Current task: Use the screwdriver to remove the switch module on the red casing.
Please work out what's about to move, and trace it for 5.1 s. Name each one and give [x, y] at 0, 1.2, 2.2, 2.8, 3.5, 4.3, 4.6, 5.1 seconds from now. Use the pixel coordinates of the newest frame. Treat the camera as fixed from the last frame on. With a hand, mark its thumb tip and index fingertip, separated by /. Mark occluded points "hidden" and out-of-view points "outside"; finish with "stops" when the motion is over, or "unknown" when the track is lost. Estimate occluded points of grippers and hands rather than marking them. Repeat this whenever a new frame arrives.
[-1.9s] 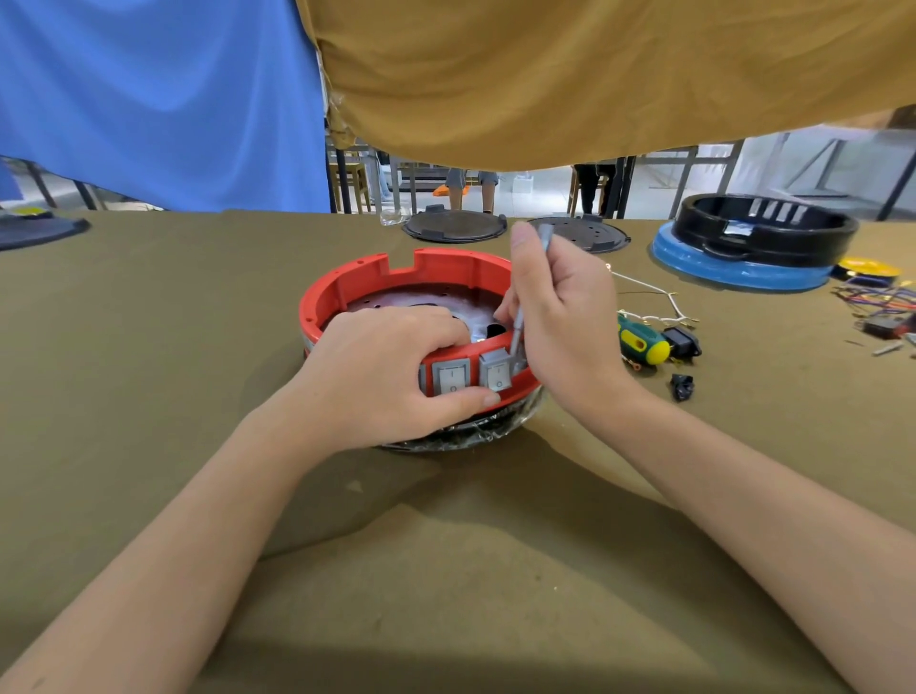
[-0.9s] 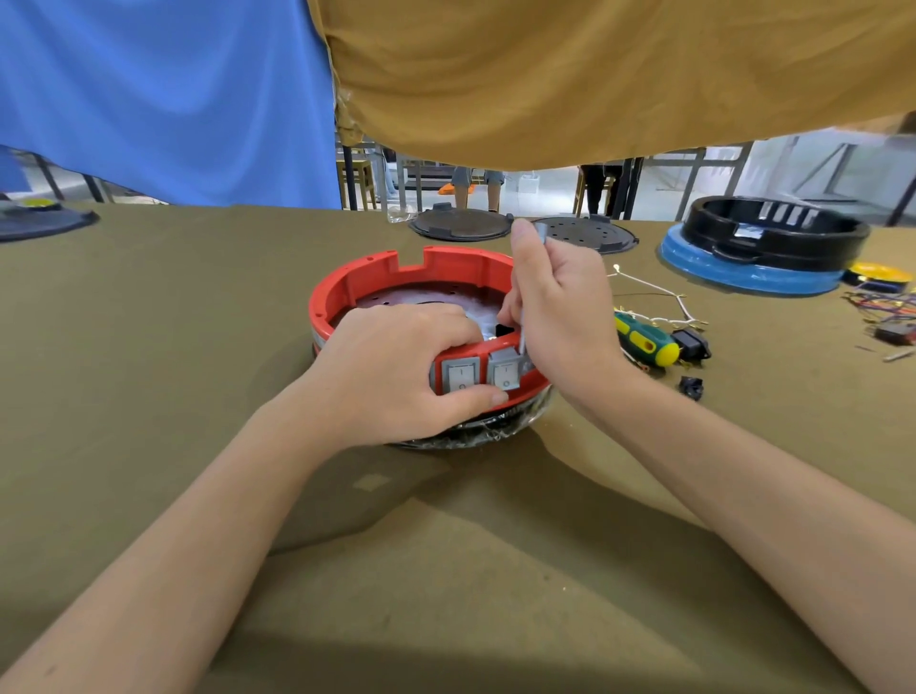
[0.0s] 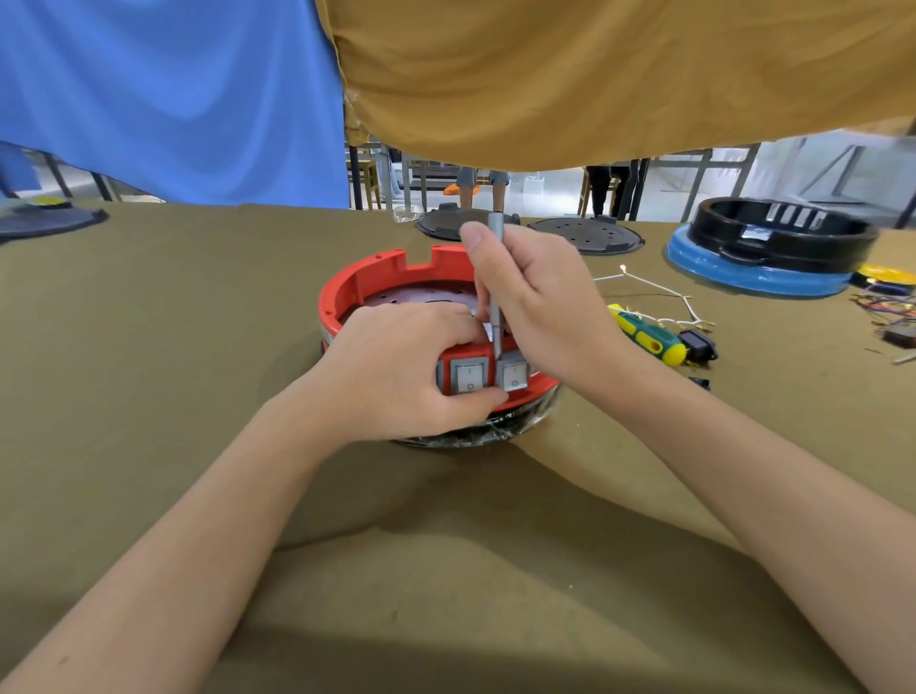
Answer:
slim silver screwdriver: [497, 286] [488, 298] [496, 327] [477, 331] [552, 283] [551, 293] [563, 289] [584, 326]
left hand: [508, 383]/[495, 361] [503, 383]/[490, 363] [514, 390]/[500, 361] [499, 383]/[499, 358] [504, 382]/[460, 372] [488, 383]/[458, 375] stops
right hand: [470, 224]/[484, 293] [453, 244]/[482, 312] [470, 267]/[490, 329] [432, 281]/[484, 321] [538, 218]/[539, 284] [522, 255]/[532, 307] [538, 289]/[533, 309] [579, 346]/[556, 336]

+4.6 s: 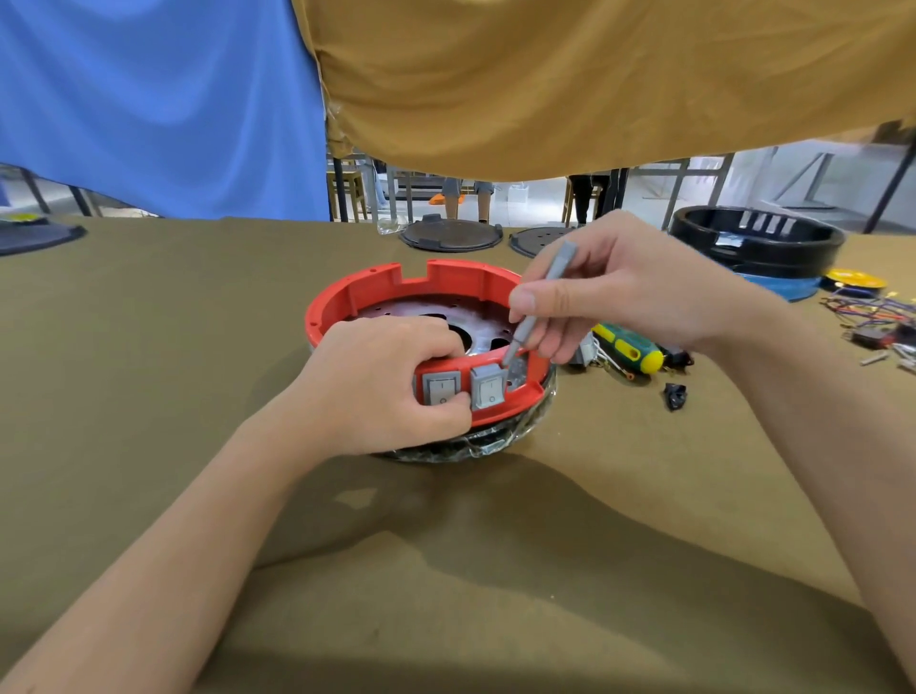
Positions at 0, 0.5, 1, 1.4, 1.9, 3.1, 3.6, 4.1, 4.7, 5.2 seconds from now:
round red casing: [429, 353] [426, 349] [427, 351] [428, 353] [431, 353] [417, 348] [353, 340] [358, 347] stops
slim silver screwdriver: [538, 302] [560, 336] [538, 385] [551, 370] [552, 366] [533, 398] [496, 392] [525, 366] [497, 357] [494, 354]
gray rocker switch module: [487, 386] [485, 383] [486, 384] [487, 384] [489, 384] [499, 365] [458, 338] [475, 330] [486, 325] [484, 326]
left hand: [469, 394]/[438, 385] [464, 390]/[432, 385] [463, 391]/[434, 385] [465, 393]/[436, 386] [470, 389]/[444, 385] [478, 381]/[453, 375] [435, 345]/[433, 330] [441, 348]/[437, 343] [481, 334]/[454, 342] [478, 340]/[461, 334]
right hand: [513, 302]/[510, 321] [556, 356]/[533, 347] [531, 383]/[550, 389] [529, 368]/[559, 374] [523, 386]/[556, 370] [476, 382]/[524, 391] [500, 379]/[531, 415] [526, 351]/[542, 387] [498, 365]/[508, 378] [500, 374]/[506, 374]

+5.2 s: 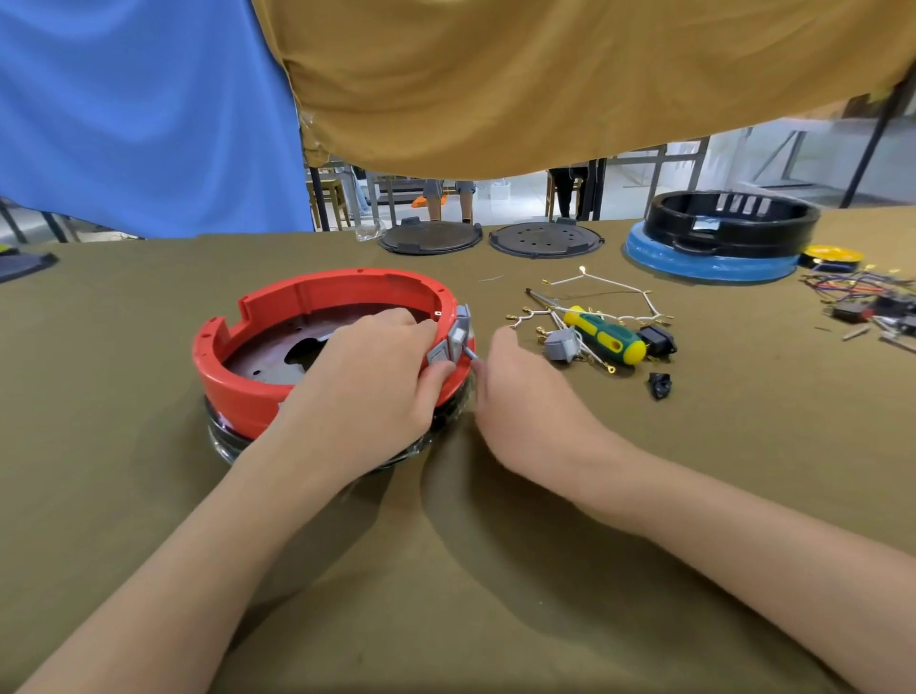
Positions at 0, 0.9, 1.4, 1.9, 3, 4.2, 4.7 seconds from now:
round red casing: [332, 365] [334, 367] [339, 368] [338, 370] [359, 367] [359, 362] [373, 355]
slim silver screwdriver: [474, 356] [473, 356] [489, 350] hidden [516, 324] [574, 308] [538, 315]
gray rocker switch module: [459, 329] [463, 331] [471, 331] [473, 331] [491, 332] [550, 347] [527, 365]
left hand: [454, 344]/[437, 339] [452, 347]/[442, 336] [456, 354]/[446, 339] [461, 350]/[443, 336] [471, 355]/[465, 331] [471, 351]/[437, 352] [460, 361]/[448, 343]
right hand: [482, 376]/[487, 376] [473, 362]/[479, 373] [495, 344]/[509, 348] [482, 355]/[489, 360] [486, 336]/[484, 321] [557, 307]/[564, 301] [512, 309]/[506, 318]

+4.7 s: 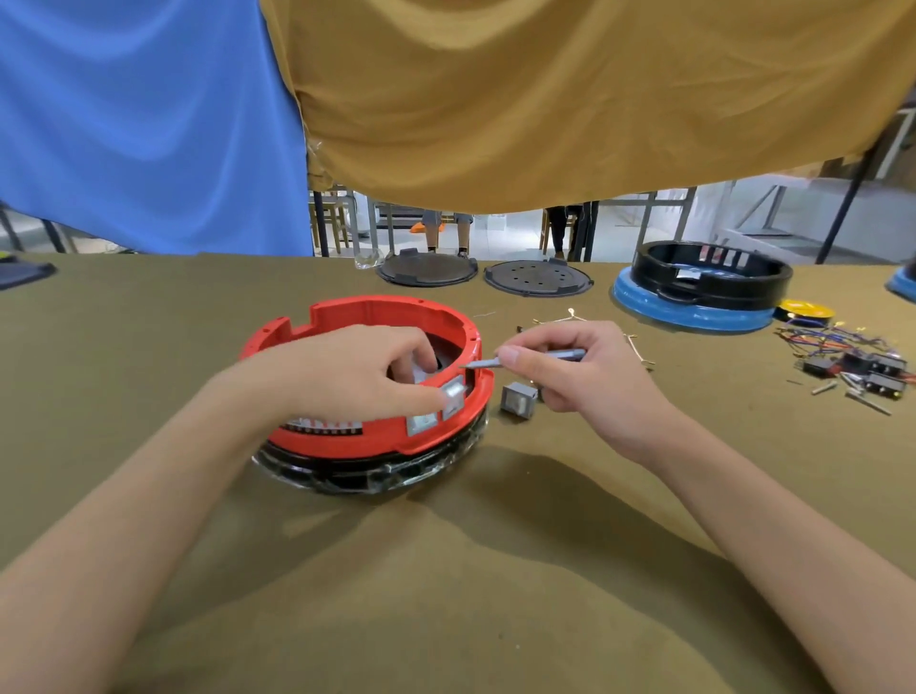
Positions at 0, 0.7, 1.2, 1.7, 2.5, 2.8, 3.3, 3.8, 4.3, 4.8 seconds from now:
round red casing: [368, 389] [377, 392] [381, 391] stops
slim silver screwdriver: [527, 359] [522, 358] [511, 337] [474, 325] [496, 330] [484, 328] [487, 332] [465, 333] [481, 334] [488, 335]
left hand: [450, 399]/[440, 380] [448, 420]/[462, 398] [454, 420]/[455, 399] [464, 418]/[450, 400] stops
right hand: [502, 353]/[496, 361] [503, 334]/[501, 367] [499, 300]/[486, 352] [444, 293]/[458, 348] [487, 285]/[476, 351] [464, 285]/[466, 351] [469, 289]/[469, 355] [439, 301]/[452, 363] [462, 294]/[466, 358] [471, 291]/[467, 357]

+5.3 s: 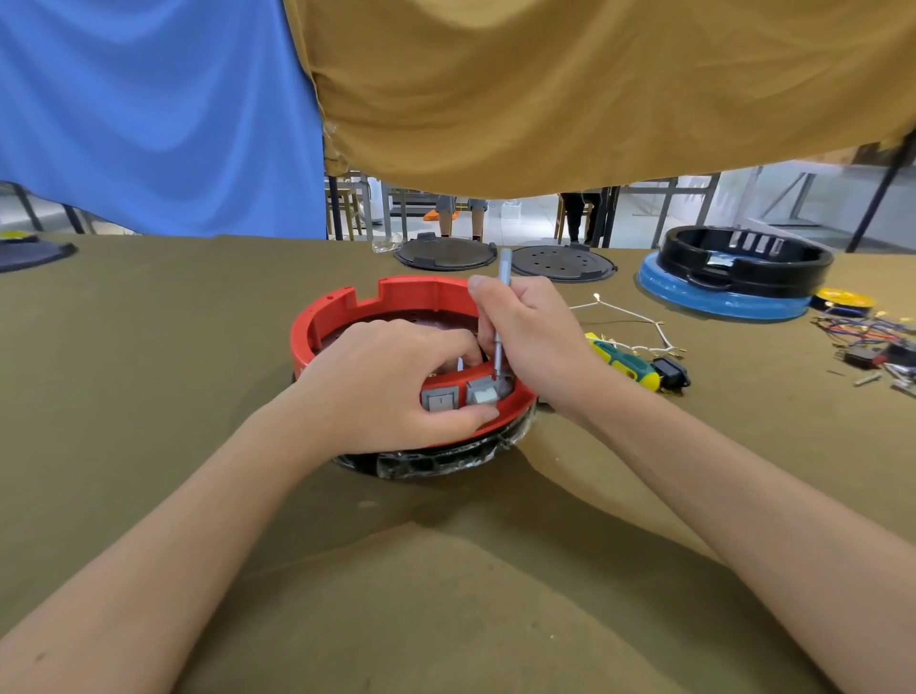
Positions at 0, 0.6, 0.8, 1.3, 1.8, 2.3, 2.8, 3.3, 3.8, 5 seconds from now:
slim silver screwdriver: [502, 315] [506, 316] [515, 317] [504, 316] [491, 319] [509, 310] [461, 332] [493, 334] [453, 332] [548, 294]
left hand: [494, 403]/[478, 382] [496, 402]/[478, 383] [497, 403]/[475, 383] [498, 406]/[481, 383] [497, 407]/[486, 378] [502, 412]/[428, 404] [495, 407]/[475, 391] [499, 405]/[462, 394] [500, 408]/[481, 393] [478, 419]/[409, 404]
right hand: [480, 276]/[485, 341] [484, 278]/[488, 342] [498, 271]/[493, 337] [482, 279]/[486, 341] [466, 287]/[478, 340] [474, 275]/[490, 325] [423, 307]/[459, 353] [459, 301]/[480, 353] [413, 302]/[451, 353] [511, 260]/[523, 306]

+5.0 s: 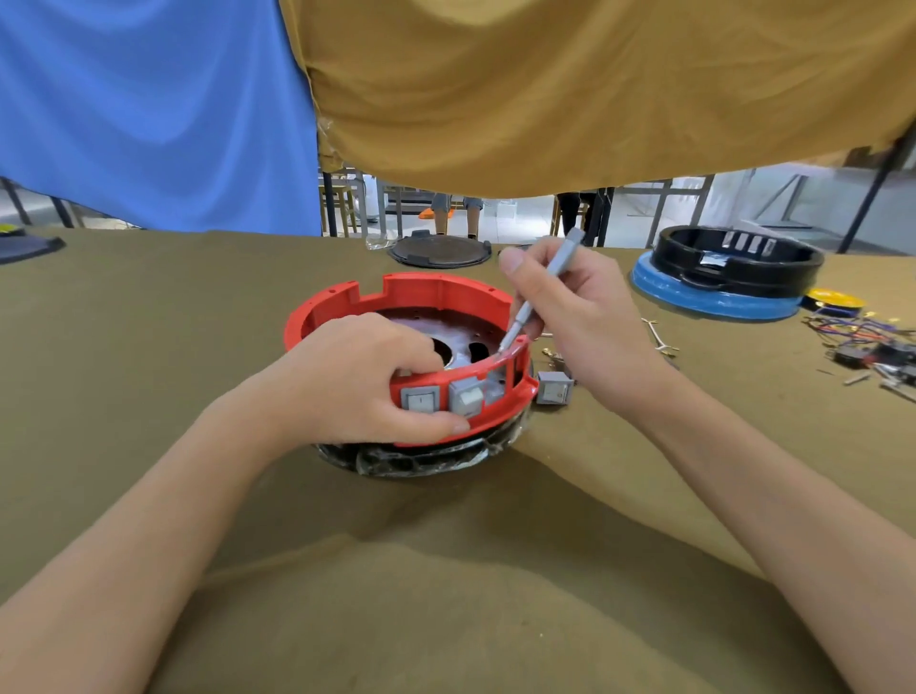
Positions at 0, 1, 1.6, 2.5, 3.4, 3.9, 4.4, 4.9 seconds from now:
slim silver screwdriver: [540, 291] [519, 328] [533, 358] [514, 368] [500, 376] [495, 382] [518, 361] [477, 385]
left hand: [469, 416]/[400, 401] [465, 412]/[455, 395] [461, 409]/[444, 394] [474, 413]/[439, 396] [484, 418]/[448, 398] [485, 416]/[450, 397] [483, 416]/[440, 395] [488, 417]/[443, 400]
right hand: [503, 256]/[515, 302] [479, 297]/[470, 339] [534, 342]/[524, 355] [497, 366]/[508, 324] [497, 373]/[497, 355] [491, 365]/[495, 362] [504, 367]/[505, 361] [480, 349]/[496, 389]

